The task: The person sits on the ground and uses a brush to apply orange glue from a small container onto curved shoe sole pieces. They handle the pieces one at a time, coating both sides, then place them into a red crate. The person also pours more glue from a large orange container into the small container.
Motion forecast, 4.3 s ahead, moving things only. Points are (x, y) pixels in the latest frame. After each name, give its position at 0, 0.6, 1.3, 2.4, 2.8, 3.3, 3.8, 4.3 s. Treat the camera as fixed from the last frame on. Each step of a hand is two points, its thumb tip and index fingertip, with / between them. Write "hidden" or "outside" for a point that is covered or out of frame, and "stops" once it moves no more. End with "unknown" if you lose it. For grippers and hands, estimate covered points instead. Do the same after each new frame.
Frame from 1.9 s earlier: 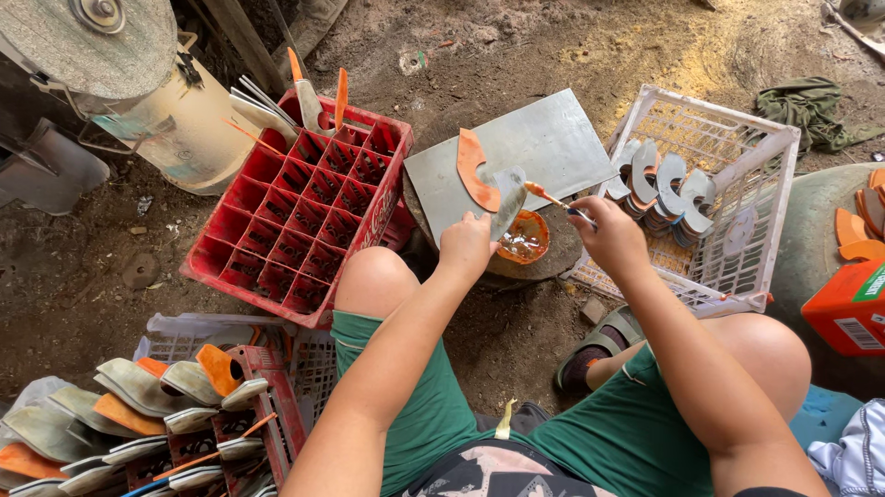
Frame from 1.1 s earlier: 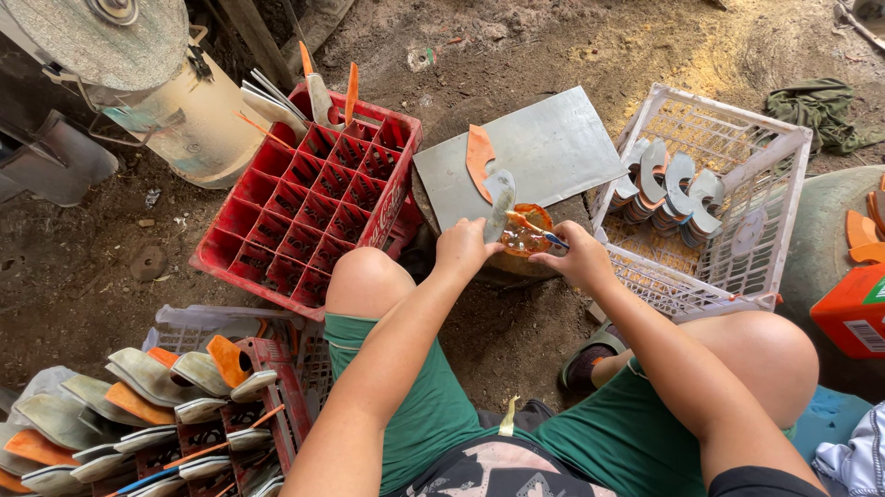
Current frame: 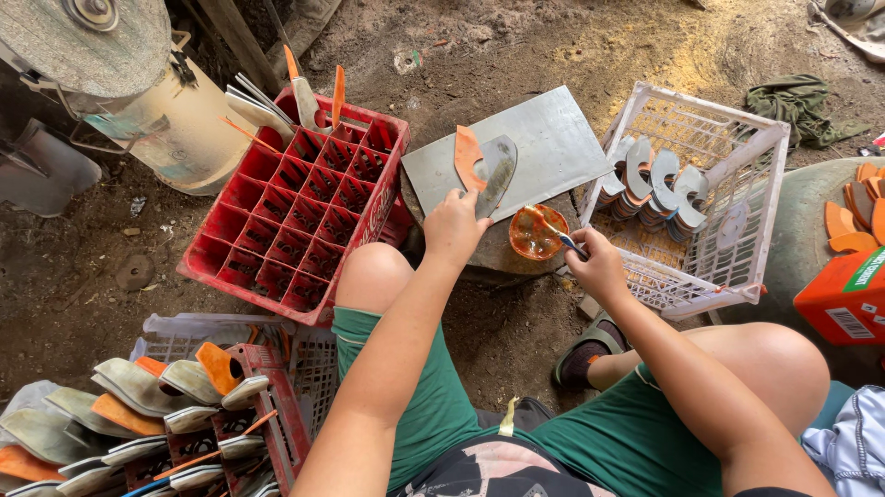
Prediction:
grey curved sole piece: (499, 174) (506, 177) (521, 177) (533, 203) (524, 217) (522, 217) (520, 203) (503, 218)
blue-handled glue brush: (557, 233) (582, 221) (570, 203) (557, 215) (564, 211) (574, 212) (577, 208) (556, 228)
left hand: (490, 223)/(476, 193) (495, 226)/(479, 197) (498, 229)/(490, 195) (487, 220)/(498, 202) (477, 232)/(491, 213) (475, 245)/(490, 216) (481, 247)/(489, 212) (512, 263)/(489, 233)
right hand: (569, 250)/(574, 241) (581, 234)/(587, 230) (586, 227)/(581, 217) (579, 227)/(579, 223) (578, 229)/(580, 222) (587, 229)/(589, 218) (590, 220)/(593, 211) (574, 237)/(579, 238)

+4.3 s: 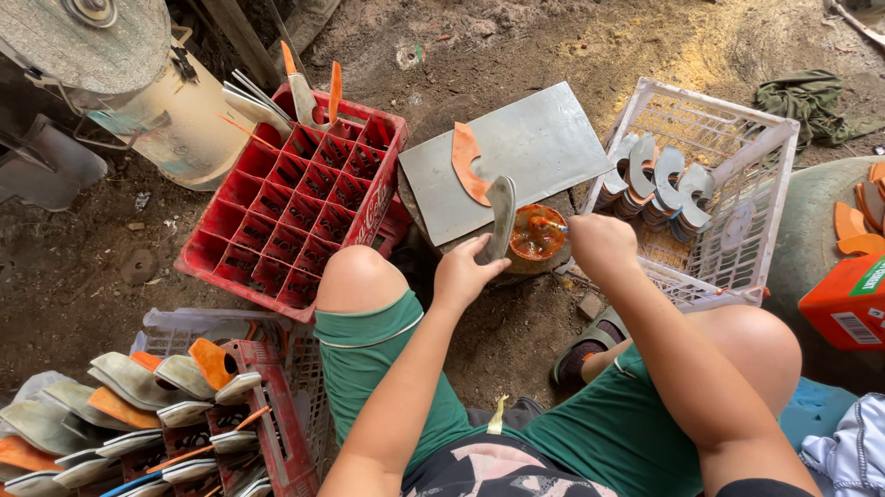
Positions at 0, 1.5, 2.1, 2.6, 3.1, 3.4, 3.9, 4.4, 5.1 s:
grey curved sole piece: (502, 217) (482, 213) (487, 218) (497, 228) (501, 230) (496, 228) (502, 230) (497, 228) (496, 226)
blue-handled glue brush: (556, 226) (571, 208) (579, 185) (539, 217) (554, 195) (553, 195) (542, 206) (540, 200) (561, 199)
left hand: (510, 262)/(488, 232) (468, 220)/(497, 216) (468, 223)/(502, 219) (480, 231)/(511, 233) (483, 233)/(515, 236) (479, 233)/(512, 232) (489, 238)/(518, 235) (487, 233)/(515, 231) (479, 234)/(511, 232)
right hand: (573, 236)/(579, 237) (606, 225)/(605, 215) (602, 215)/(599, 204) (565, 227)/(564, 218) (559, 219)/(563, 213) (561, 220)/(562, 212) (556, 218)/(562, 211) (549, 215)/(557, 212) (577, 203)/(571, 208)

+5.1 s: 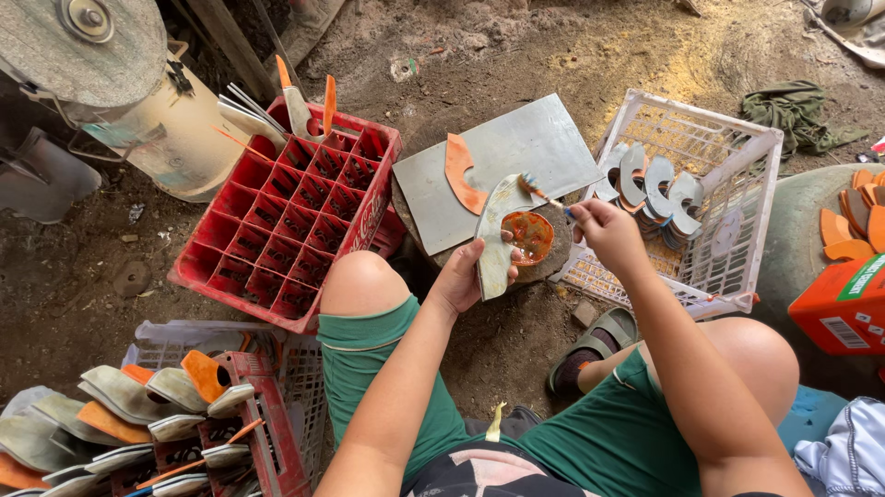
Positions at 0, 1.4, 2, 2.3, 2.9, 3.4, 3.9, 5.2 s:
blue-handled glue brush: (556, 204) (549, 200) (551, 207) (573, 190) (537, 223) (533, 226) (551, 236) (562, 205)
right hand: (571, 208)/(566, 213) (566, 221)/(569, 212) (578, 224)/(578, 217) (591, 210)/(592, 202) (561, 238)/(562, 232) (555, 240)/(557, 233) (578, 241)/(576, 231) (588, 217)/(589, 213)

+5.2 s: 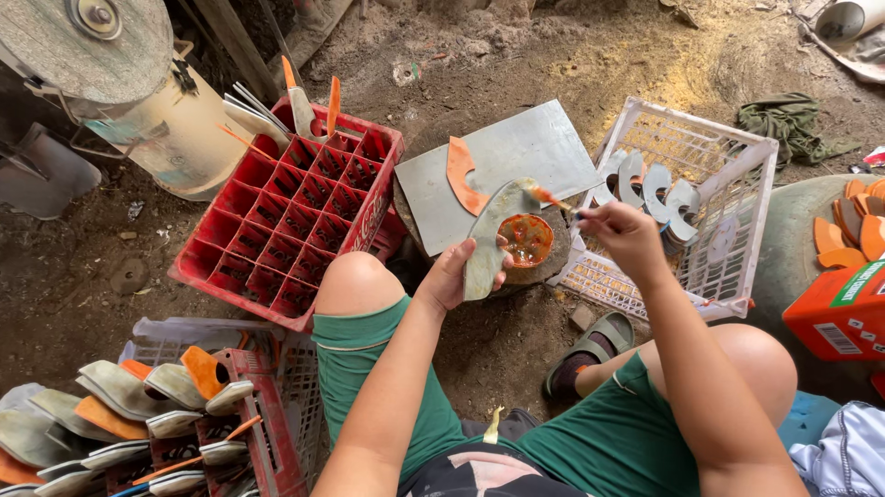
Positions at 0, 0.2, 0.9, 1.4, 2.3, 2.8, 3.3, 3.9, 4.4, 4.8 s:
grey curved sole piece: (488, 235) (490, 234) (488, 232) (465, 217) (480, 223) (494, 220) (495, 222) (484, 214) (508, 228) (518, 234)
blue-handled glue brush: (564, 206) (582, 191) (569, 203) (571, 211) (558, 215) (551, 221) (543, 242) (600, 196) (561, 219) (569, 218)
left hand: (467, 239)/(502, 241) (468, 239)/(504, 242) (467, 239)/(502, 240) (452, 228)/(483, 224) (470, 227)/(496, 224) (495, 224)/(508, 225) (495, 225)/(509, 224) (470, 219)/(499, 215) (495, 234)/(524, 231) (501, 239)/(530, 238)
right hand: (590, 218)/(591, 214) (591, 214)/(593, 207) (581, 220)/(581, 211) (586, 219)/(588, 212) (579, 223)/(572, 224) (575, 228)/(573, 229) (569, 251)/(567, 251) (622, 216)/(621, 207) (577, 236)/(583, 230) (587, 232)/(592, 227)

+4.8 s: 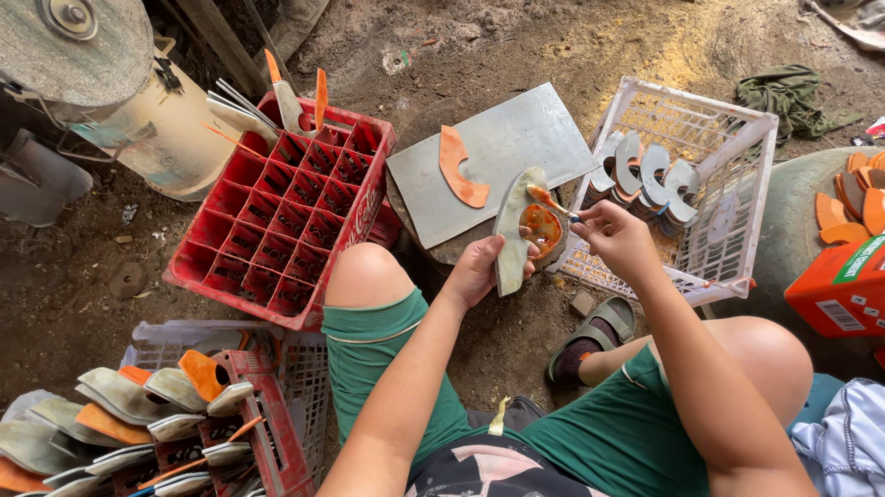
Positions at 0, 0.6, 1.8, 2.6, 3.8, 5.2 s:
grey curved sole piece: (510, 228) (498, 231) (279, 127) (290, 119) stops
blue-handled glue brush: (561, 210) (542, 210) (541, 232) hidden hidden hidden
left hand: (493, 234)/(523, 232) (487, 238)/(514, 240) (257, 181)/(254, 135) (273, 132)/(288, 88) (283, 146)/(303, 125) (285, 137)/(269, 128)
right hand: (579, 224)/(585, 219) (562, 222)/(568, 216) (547, 212)/(570, 183) (289, 73)/(288, 63) (273, 105)/(276, 96) (278, 107)/(286, 102)

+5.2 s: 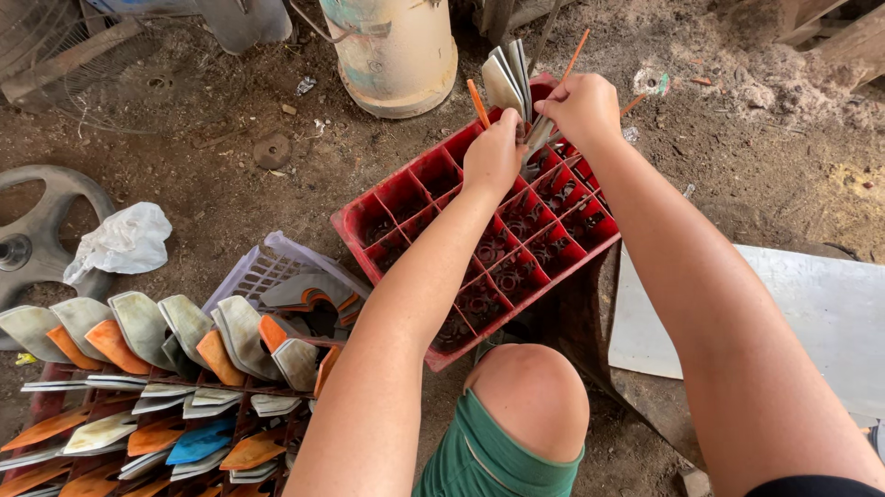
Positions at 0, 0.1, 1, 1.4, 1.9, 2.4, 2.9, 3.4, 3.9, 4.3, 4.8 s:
grey curved sole piece: (536, 135) (535, 135) (545, 104) (547, 111) (538, 124) (534, 121) (531, 126) (533, 126) (532, 125) (538, 125) (519, 118)
grey curved sole piece: (545, 131) (543, 130) (558, 102) (557, 109) (549, 118) (545, 117) (542, 117) (546, 115) (564, 106) (566, 114) (566, 114)
left hand: (523, 146)/(515, 127) (522, 141)/(516, 121) (542, 116)/(528, 92) (534, 125)/(532, 97) (517, 149)/(512, 127) (504, 135)/(502, 124) (514, 155)/(497, 142) (499, 149)/(484, 135) (514, 151)/(501, 134) (523, 151)/(511, 133) (546, 158)/(555, 149)
right hand: (539, 106)/(551, 104) (539, 105)/(550, 104) (553, 71)/(567, 68) (553, 87)/(561, 84) (554, 86)/(561, 85) (556, 92)/(558, 86) (544, 95)/(557, 81) (546, 81)/(551, 68) (583, 88)/(592, 85) (599, 71)/(607, 56) (715, 127)/(726, 120)

